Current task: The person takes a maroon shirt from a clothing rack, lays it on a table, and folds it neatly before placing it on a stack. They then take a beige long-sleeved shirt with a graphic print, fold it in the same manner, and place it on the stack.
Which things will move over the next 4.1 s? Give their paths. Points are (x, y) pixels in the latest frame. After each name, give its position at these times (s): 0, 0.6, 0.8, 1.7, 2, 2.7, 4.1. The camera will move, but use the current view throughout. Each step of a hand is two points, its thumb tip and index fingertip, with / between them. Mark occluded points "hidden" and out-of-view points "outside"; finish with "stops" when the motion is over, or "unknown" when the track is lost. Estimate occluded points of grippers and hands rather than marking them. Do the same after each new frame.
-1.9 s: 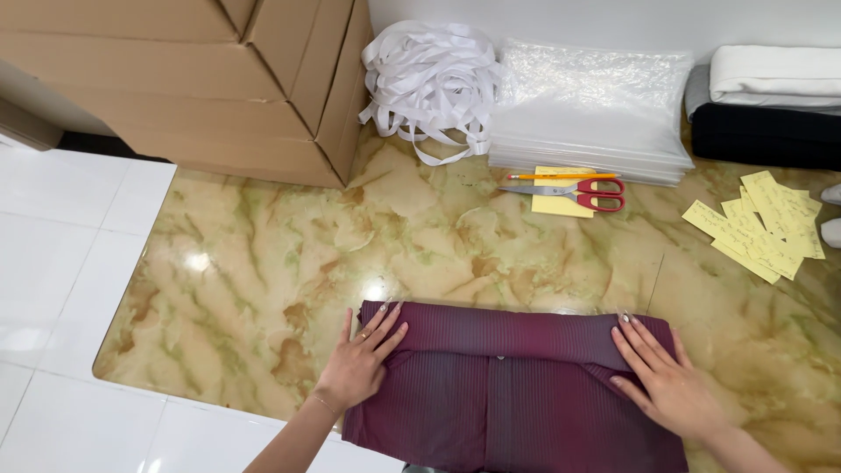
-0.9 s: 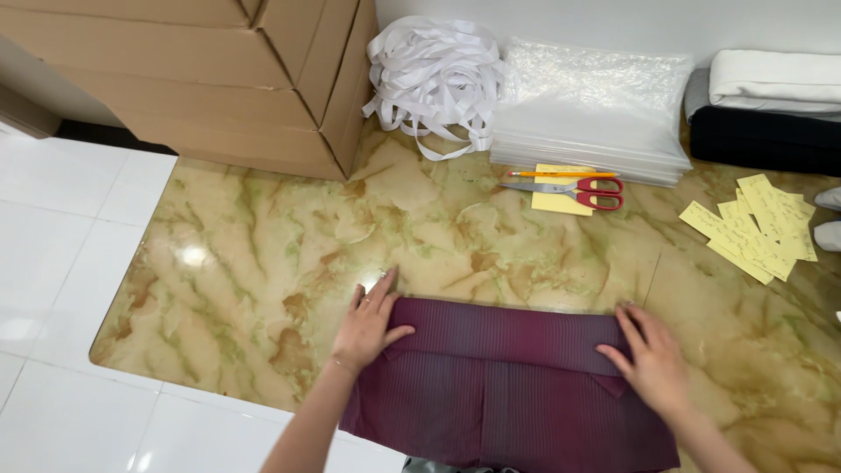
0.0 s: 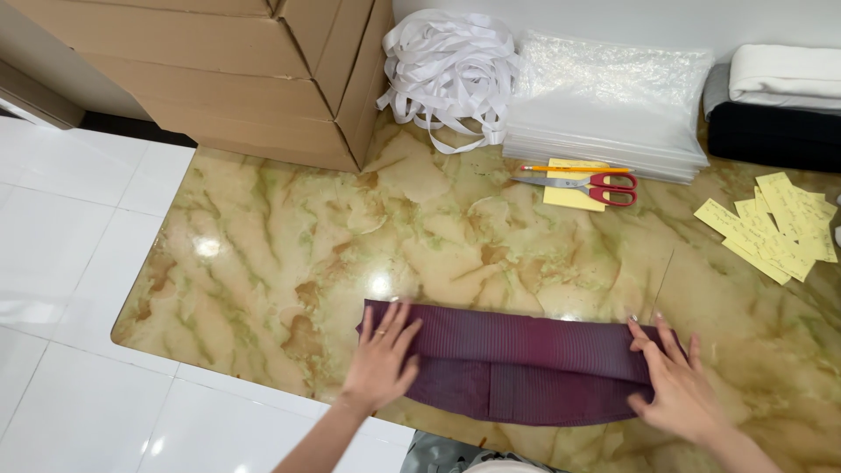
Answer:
maroon shirt: (519, 364) (519, 361) (517, 365) (520, 383) (517, 379) (517, 378) (565, 393)
left hand: (421, 356)/(422, 320) (456, 329)/(450, 292) (427, 339)/(407, 302) (472, 381)/(462, 346) (483, 364)/(479, 328) (390, 382)/(367, 361) (546, 389)/(540, 380)
right hand: (631, 400)/(633, 352) (589, 340)/(595, 310) (621, 360)/(631, 318) (565, 410)/(588, 370) (539, 380)/(544, 337) (541, 406)/(549, 364) (547, 377)/(516, 381)

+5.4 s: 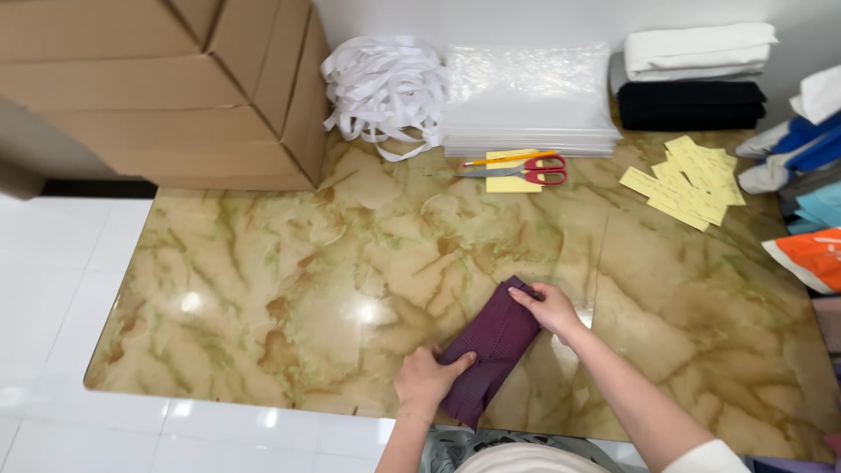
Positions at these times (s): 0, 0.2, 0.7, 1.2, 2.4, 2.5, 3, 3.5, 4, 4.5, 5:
maroon shirt: (490, 349) (491, 327) (475, 329) (466, 325) (542, 275) (582, 234) (727, 71) (700, 86) (709, 73) stops
left hand: (476, 354)/(440, 358) (487, 352)/(452, 311) (430, 353)/(448, 327) (411, 352)/(434, 317) (506, 271)/(466, 258) (546, 228)/(501, 216) (699, 58)/(626, 80) (676, 76)/(612, 85) (643, 134)/(609, 126) (485, 232)/(486, 223) (416, 280)/(423, 268)
right hand: (512, 289)/(516, 300) (528, 289)/(530, 297) (532, 290)/(531, 299) (445, 319)/(446, 279) (600, 282)/(602, 286) (643, 247)/(643, 252) (786, 71)/(786, 88) (749, 86)/(768, 97) (726, 153)/(722, 155) (698, 270)/(685, 261) (664, 348)/(649, 335)

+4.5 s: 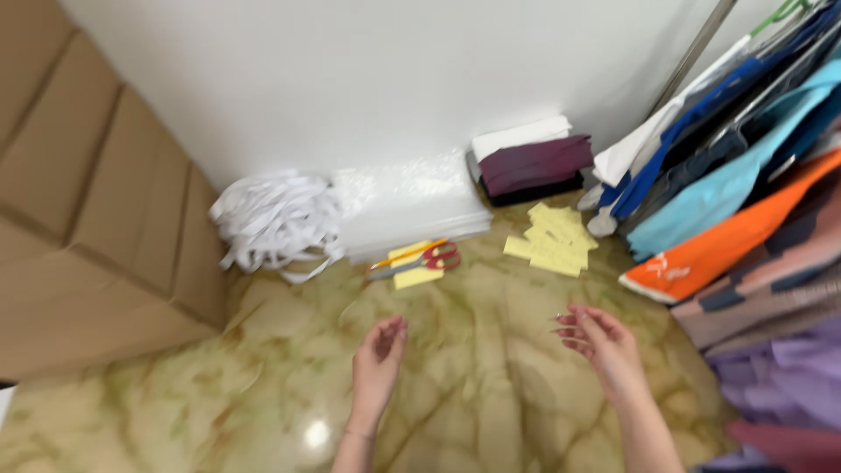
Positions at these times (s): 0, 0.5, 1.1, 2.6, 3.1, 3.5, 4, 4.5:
left hand: (403, 333)/(403, 323) (344, 410)/(349, 394) (465, 400)/(469, 387) outside unknown
right hand: (581, 317)/(570, 311) (576, 402)/(562, 393) outside outside outside outside outside outside

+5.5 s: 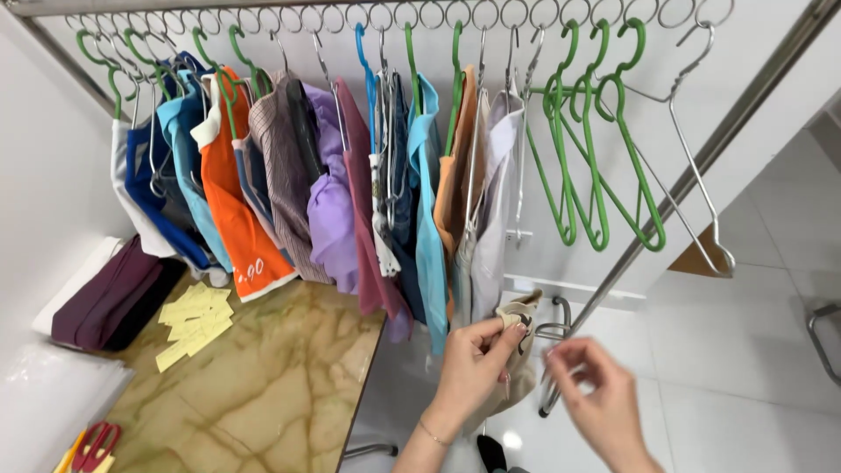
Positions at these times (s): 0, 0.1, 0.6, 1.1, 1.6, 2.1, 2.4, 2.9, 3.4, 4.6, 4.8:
beige long-sleeved graphic shirt: (515, 361) (531, 368) outside outside outside outside outside outside outside outside outside
left hand: (524, 324)/(502, 363) (539, 340)/(515, 379) (582, 443)/outside outside outside outside outside outside outside outside outside
right hand: (551, 350)/(553, 350) (545, 381)/(547, 375) (644, 411)/(640, 410) outside (822, 467)/(834, 464) (516, 468)/(519, 465) outside (197, 408)/(190, 405) (177, 418)/(174, 413) (342, 354)/(351, 348) (325, 355)/(337, 347)

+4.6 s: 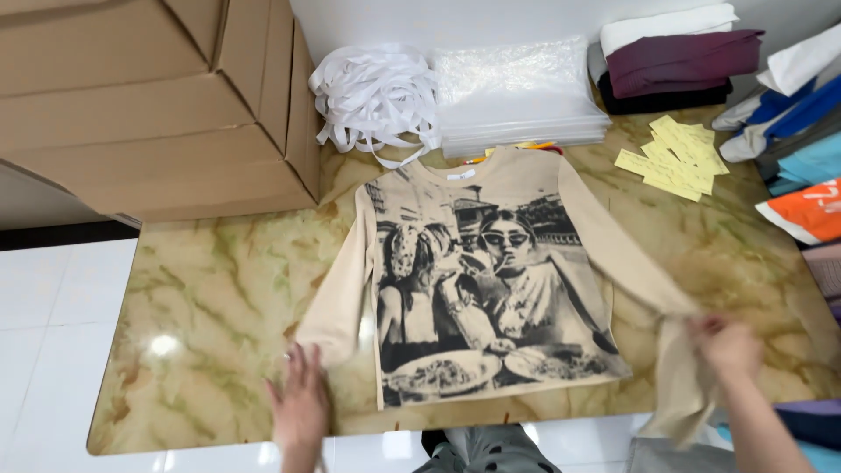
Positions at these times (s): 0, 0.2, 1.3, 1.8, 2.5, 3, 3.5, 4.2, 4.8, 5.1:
beige long-sleeved graphic shirt: (484, 282) (483, 284) (477, 287) (483, 283) (495, 287) (476, 309) (488, 295) (480, 297) (486, 291) (478, 290)
left hand: (320, 376)/(307, 345) (288, 356)/(271, 336) (437, 298)/(415, 268) (441, 338)/(423, 299) (230, 428)/(261, 419) (136, 332)/(147, 326) (514, 348)/(517, 328) (379, 270)/(376, 279) (387, 261)/(389, 277) (389, 266)/(393, 275)
right hand: (689, 322)/(698, 328) (694, 310)/(704, 317) (529, 279)/(537, 251) (538, 331)/(542, 294) (510, 317)/(505, 300) (527, 321)/(521, 306) (607, 302)/(565, 313) (644, 378)/(636, 363) (654, 367)/(629, 389) (617, 406)/(622, 405)

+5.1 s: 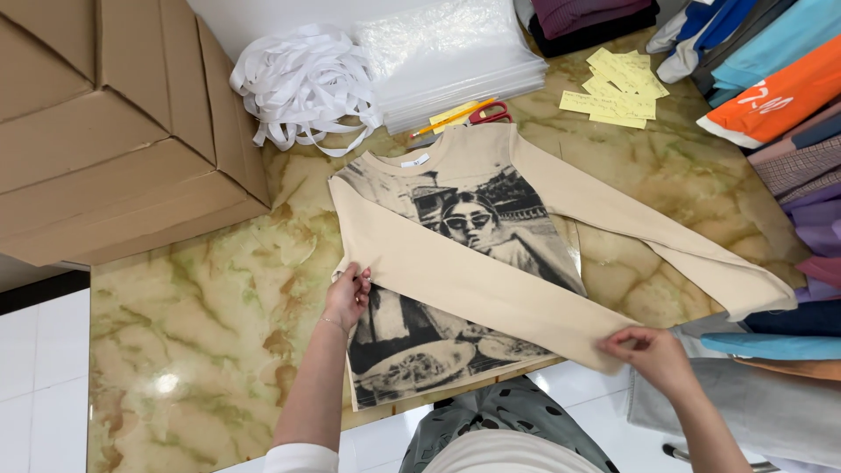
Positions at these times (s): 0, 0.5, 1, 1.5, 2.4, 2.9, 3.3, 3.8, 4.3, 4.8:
left hand: (356, 263)/(362, 270) (454, 288)/(438, 262) (470, 290)/(458, 256) (372, 202)/(350, 180) (492, 298)/(493, 281) (487, 289)/(483, 280) (484, 291)/(482, 265) (508, 315)/(503, 274) (507, 322)/(499, 279) (396, 236)/(448, 235)
right hand: (600, 346)/(605, 345) (614, 346)/(624, 345) (486, 312)/(483, 283) (547, 333)/(567, 298) (600, 341)/(607, 352) (497, 317)/(492, 307) (509, 331)/(505, 303) (627, 270)/(636, 269) (700, 249)/(704, 256) (588, 241)/(598, 254)

